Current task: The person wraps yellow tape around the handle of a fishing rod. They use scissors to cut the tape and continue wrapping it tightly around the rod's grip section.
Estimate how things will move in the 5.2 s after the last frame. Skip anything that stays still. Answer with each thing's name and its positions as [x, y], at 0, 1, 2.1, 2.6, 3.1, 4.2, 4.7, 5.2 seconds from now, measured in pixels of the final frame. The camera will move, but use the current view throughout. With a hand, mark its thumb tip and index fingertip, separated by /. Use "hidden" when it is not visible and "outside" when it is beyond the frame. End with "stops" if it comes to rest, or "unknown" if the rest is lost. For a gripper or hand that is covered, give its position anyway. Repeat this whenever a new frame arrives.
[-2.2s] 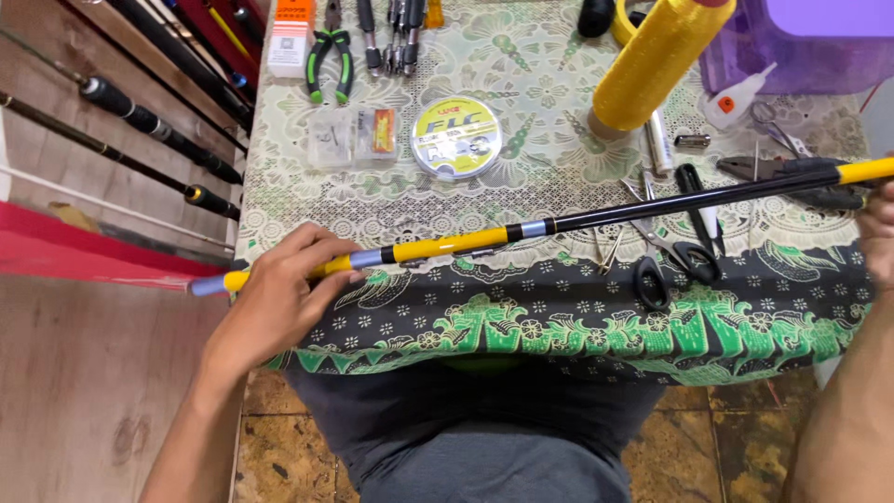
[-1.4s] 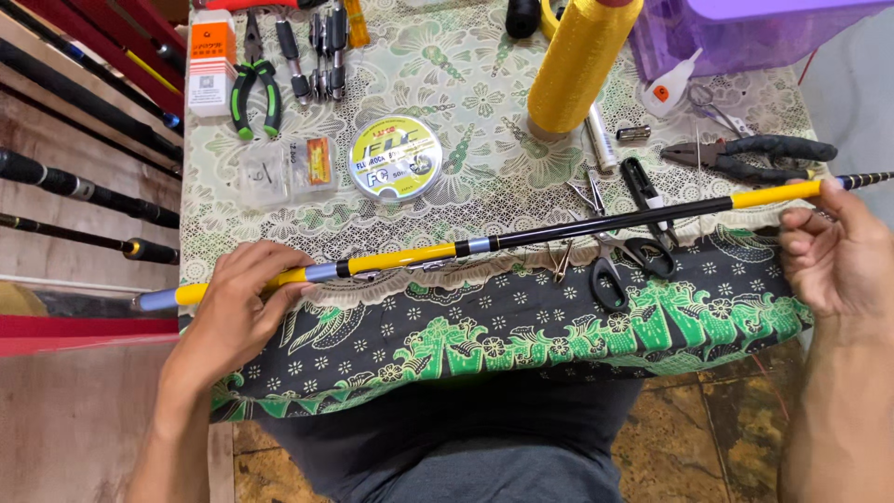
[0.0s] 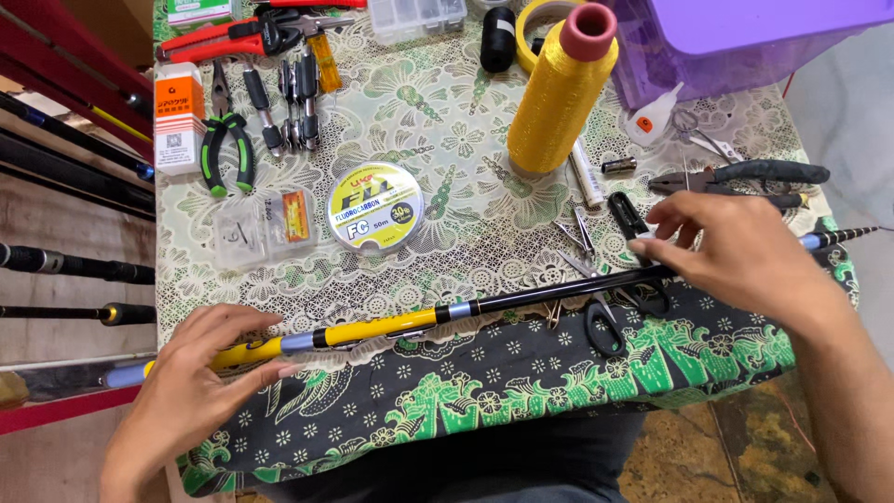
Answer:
small white glue bottle: [650, 120] [652, 117] [652, 119] [653, 121] [570, 224] [423, 410] [390, 410] outside
left hand: [288, 372]/[282, 326] [326, 313]/[319, 274] [304, 306]/[295, 277] [293, 305]/[286, 279] [385, 352]/[361, 295] [414, 455]/[411, 417] [384, 442]/[380, 393] outside/[308, 490]
right hand: [635, 252]/[649, 233] [700, 79]/[694, 71] [665, 99]/[668, 86] [656, 108]/[670, 91] [579, 223]/[585, 163] [471, 438]/[434, 414] [401, 454]/[360, 419] outside

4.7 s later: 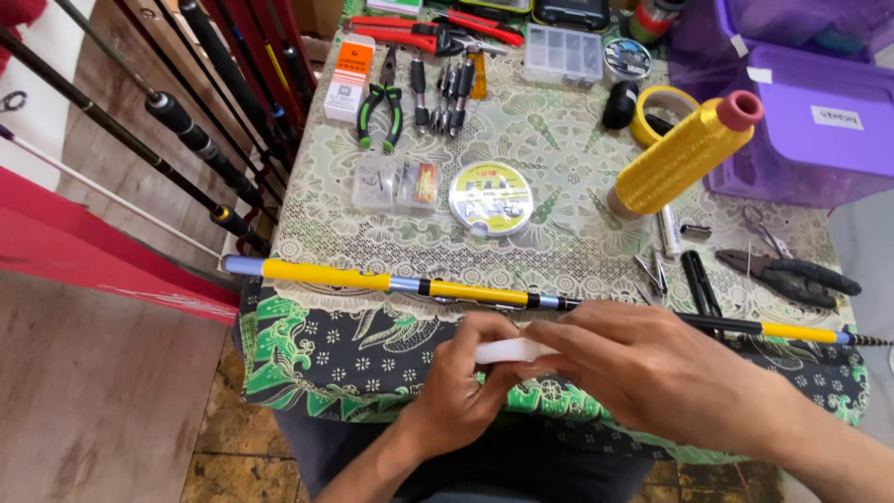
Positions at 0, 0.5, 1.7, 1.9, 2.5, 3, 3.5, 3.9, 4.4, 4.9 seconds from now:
small white glue bottle: [508, 352] [713, 6] [663, 36] stops
cone of gold thread: [682, 158] [682, 158] [682, 158] [682, 158] [682, 158] [682, 158] [690, 162] [815, 249] outside outside
left hand: [520, 366]/[511, 332] [423, 400]/[433, 393] [347, 309]/[362, 320] [348, 302]/[364, 316] [347, 313]/[361, 328] [363, 307]/[367, 316] [479, 295]/[476, 300] [599, 285]/[584, 242] unknown
right hand: [554, 369]/[529, 331] outside [693, 44]/[687, 17] [695, 49]/[686, 14] outside [780, 118]/[809, 37] [679, 170]/[736, 123] [796, 303]/outside outside outside

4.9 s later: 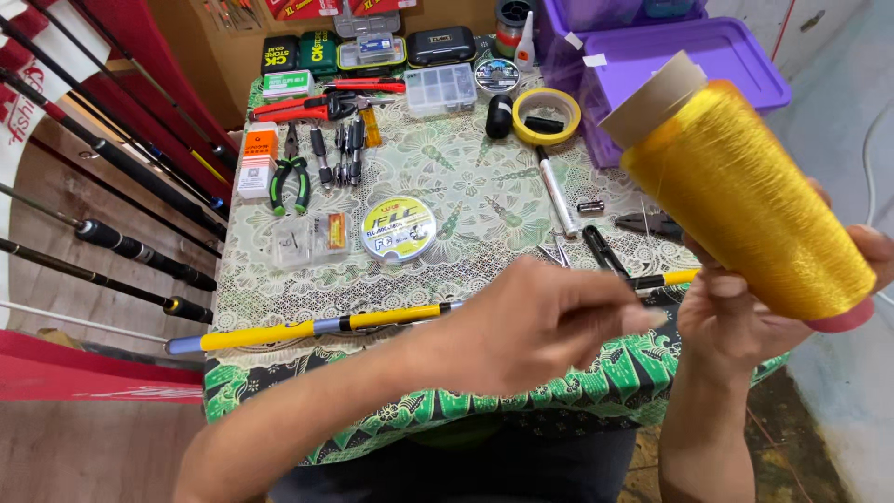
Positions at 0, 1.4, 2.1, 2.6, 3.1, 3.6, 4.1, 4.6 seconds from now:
cone of gold thread: [747, 200] [734, 211] [609, 268] [469, 186] [434, 195] [407, 214] [470, 261] [480, 286]
left hand: [646, 323]/[613, 345] [449, 502]/[450, 494] [549, 277]/[567, 250] [487, 246]/[439, 183] [450, 258]/[402, 199] [373, 218]/[401, 189] [432, 274]/[465, 243] [434, 287]/[466, 267]
right hand: [722, 258]/[856, 245] [786, 252]/[788, 202] [652, 261]/[617, 171] [530, 368]/[513, 369] [503, 341]/[486, 262] [519, 307]/[493, 302] [577, 232]/[559, 239] [577, 205]/[567, 211]

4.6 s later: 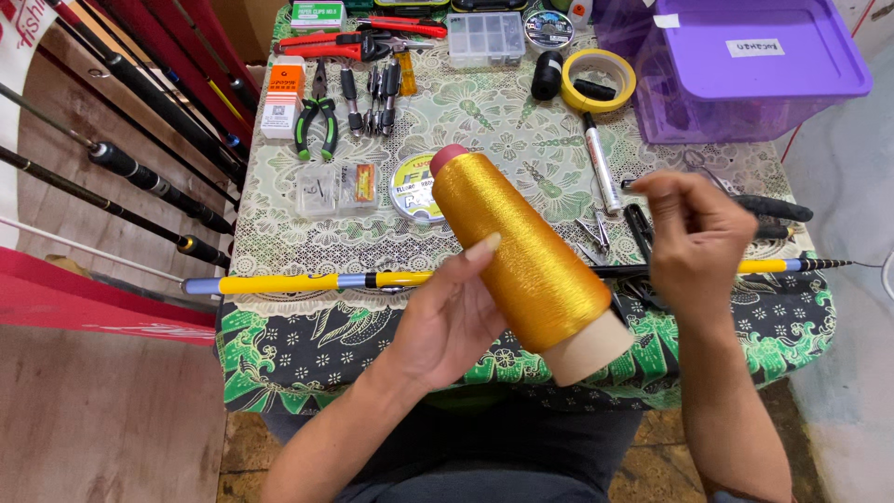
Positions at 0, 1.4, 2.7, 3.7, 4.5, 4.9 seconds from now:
cone of gold thread: [520, 257] [491, 198] [518, 236] [478, 176] [469, 178] [473, 182]
left hand: [496, 252]/[526, 234] [514, 243]/[500, 179] [504, 258]/[517, 188] [520, 198]/[475, 150] [491, 163]/[460, 156] [496, 165]/[464, 163]
right hand: [651, 179]/[636, 185] [535, 285]/[522, 291] [551, 229]/[547, 224] [511, 224]/[509, 230] [508, 236]/[487, 234] [487, 231]/[488, 242]

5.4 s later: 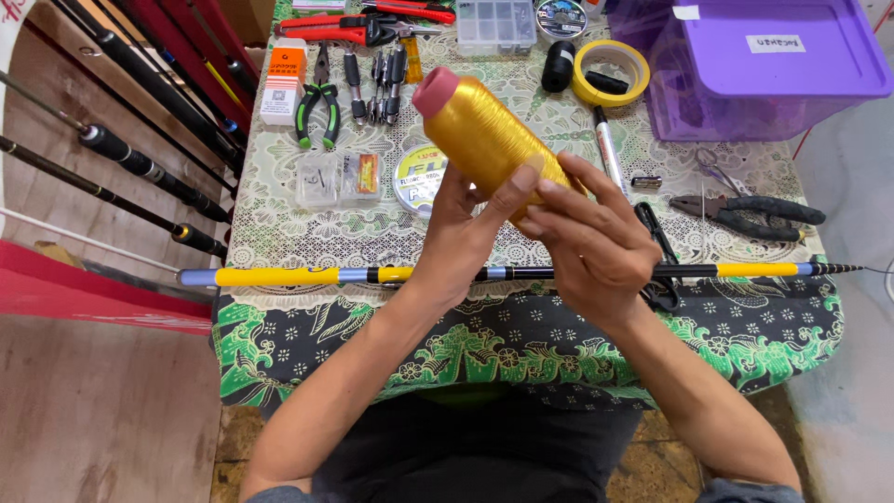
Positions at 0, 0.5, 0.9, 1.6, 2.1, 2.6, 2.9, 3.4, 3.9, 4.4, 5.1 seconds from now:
cone of gold thread: [496, 149] [518, 140] [520, 136] [515, 116] [530, 65] [535, 78] [523, 80] [519, 80] [539, 97] [571, 120] [540, 28]
small piece of white tape: [686, 13] [686, 13] [686, 13] [686, 13] [686, 13] [684, 2] outside [581, 110] hidden hidden hidden
left hand: [530, 175]/[503, 137] [552, 212]/[517, 121] [548, 205]/[512, 111] [531, 171]/[512, 102] [550, 123]/[527, 56] [548, 123]/[530, 58] [538, 123]/[517, 59] [538, 129]/[513, 62] [542, 146]/[540, 79] [550, 153]/[535, 63] [331, 240]/[316, 205]
right hand: [528, 215]/[529, 216] [560, 196]/[571, 185] [572, 180]/[582, 169] [687, 66]/[680, 62] outside [694, 2]/outside outside [582, 121]/[606, 75] [575, 131]/[585, 65] [575, 137]/[554, 108] [512, 48]/[543, 12]

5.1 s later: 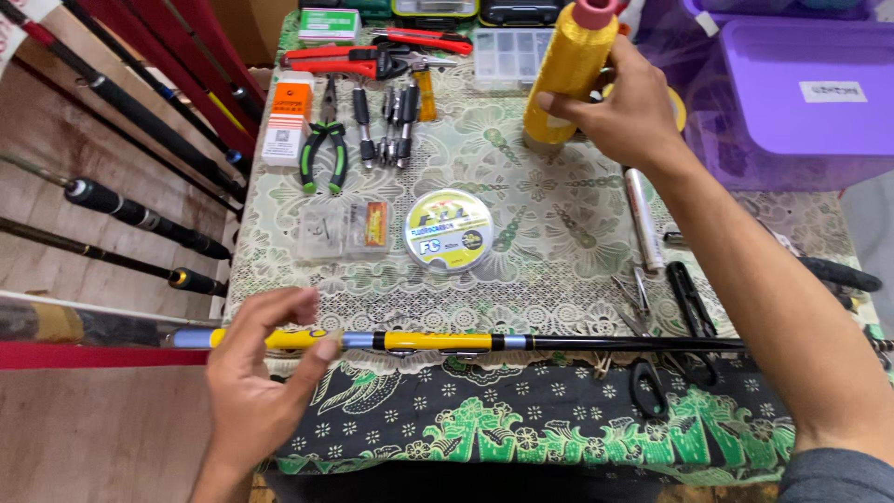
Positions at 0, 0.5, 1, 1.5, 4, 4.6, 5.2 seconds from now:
left hand: [331, 335]/[315, 291] [351, 349]/[335, 314] [322, 332]/[321, 325] [330, 331]/[328, 326] [322, 336]/[323, 333] stops
right hand: [539, 100]/[575, 59] [541, 112]/[577, 57] [743, 28]/[738, 33] [651, 145]/[644, 116] outside [621, 71]/[643, 103] [643, 123]/[637, 125]

